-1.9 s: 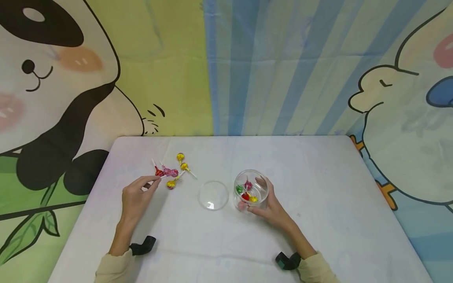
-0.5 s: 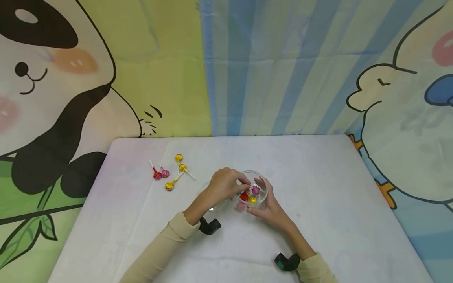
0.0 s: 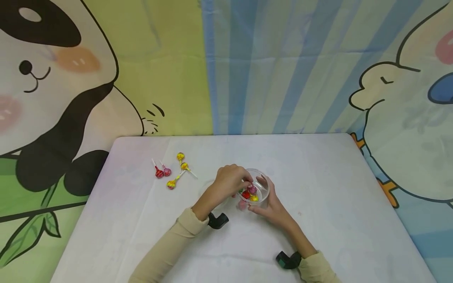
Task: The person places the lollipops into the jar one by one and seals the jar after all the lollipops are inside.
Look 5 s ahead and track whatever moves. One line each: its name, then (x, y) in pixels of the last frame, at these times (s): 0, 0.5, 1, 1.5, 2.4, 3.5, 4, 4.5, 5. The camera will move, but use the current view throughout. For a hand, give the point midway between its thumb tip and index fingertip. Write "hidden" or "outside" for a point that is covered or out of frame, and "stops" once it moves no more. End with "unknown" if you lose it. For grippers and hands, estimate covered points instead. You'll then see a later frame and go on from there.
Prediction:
red lollipop: (159, 172) (159, 172) (159, 172) (159, 172) (159, 172) (189, 176) (254, 184) (260, 193) (260, 194)
left hand: (251, 184) (250, 184) (250, 184) (174, 159) (147, 159) (176, 175) (243, 179) (253, 188) (251, 190)

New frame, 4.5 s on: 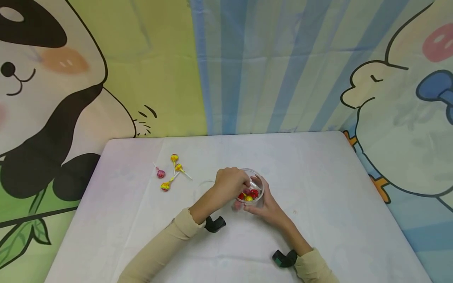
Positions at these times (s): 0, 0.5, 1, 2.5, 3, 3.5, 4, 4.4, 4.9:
pink lollipop: (161, 174) (161, 174) (161, 174) (159, 175) (155, 181) (171, 182) (237, 188) (249, 191) (250, 194)
left hand: (248, 189) (245, 190) (215, 193) (144, 180) (138, 185) (154, 178) (218, 180) (244, 187) (245, 191)

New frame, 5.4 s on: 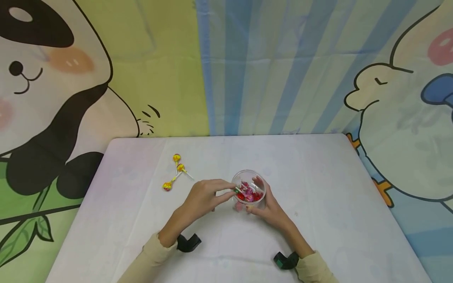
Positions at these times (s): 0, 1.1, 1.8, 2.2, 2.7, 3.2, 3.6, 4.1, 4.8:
yellow lollipop: (181, 167) (181, 167) hidden hidden hidden (182, 175) (186, 175) (239, 187) (243, 198)
left hand: (233, 193) (185, 195) (191, 180) (190, 178) (193, 170) (168, 177) (175, 175) (228, 183) (242, 195)

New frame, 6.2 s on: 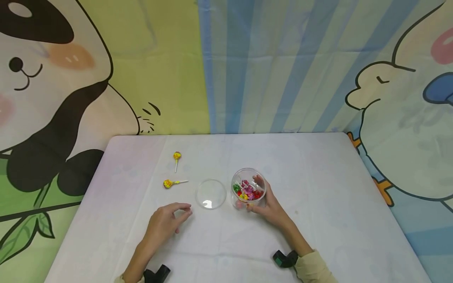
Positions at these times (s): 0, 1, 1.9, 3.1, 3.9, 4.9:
yellow lollipop: (168, 184) hidden (179, 181) (254, 184) (253, 188) (253, 188)
left hand: (188, 210) (184, 178) (160, 190) (251, 181) (211, 193) (178, 201)

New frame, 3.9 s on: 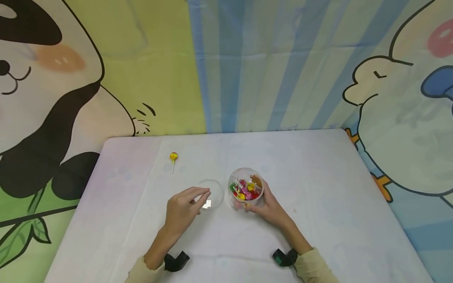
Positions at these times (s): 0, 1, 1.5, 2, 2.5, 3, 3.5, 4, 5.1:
yellow lollipop: (173, 157) (173, 157) (173, 157) (174, 160) (180, 164) (210, 164) (250, 188) stops
left hand: (207, 194) (175, 203) (167, 171) (163, 174) (166, 168) (200, 165) (246, 182) (244, 187) (192, 195)

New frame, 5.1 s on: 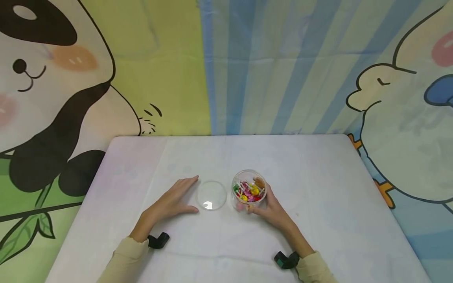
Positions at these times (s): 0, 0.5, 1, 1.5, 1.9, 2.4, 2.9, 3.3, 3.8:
clear round jar lid: (211, 195) (214, 196) (213, 194) (219, 191) (220, 176) (249, 180) (251, 186) stops
left hand: (196, 196) (207, 193) (209, 190) (216, 187) (220, 175) (251, 185) (256, 189) (250, 198) (250, 198)

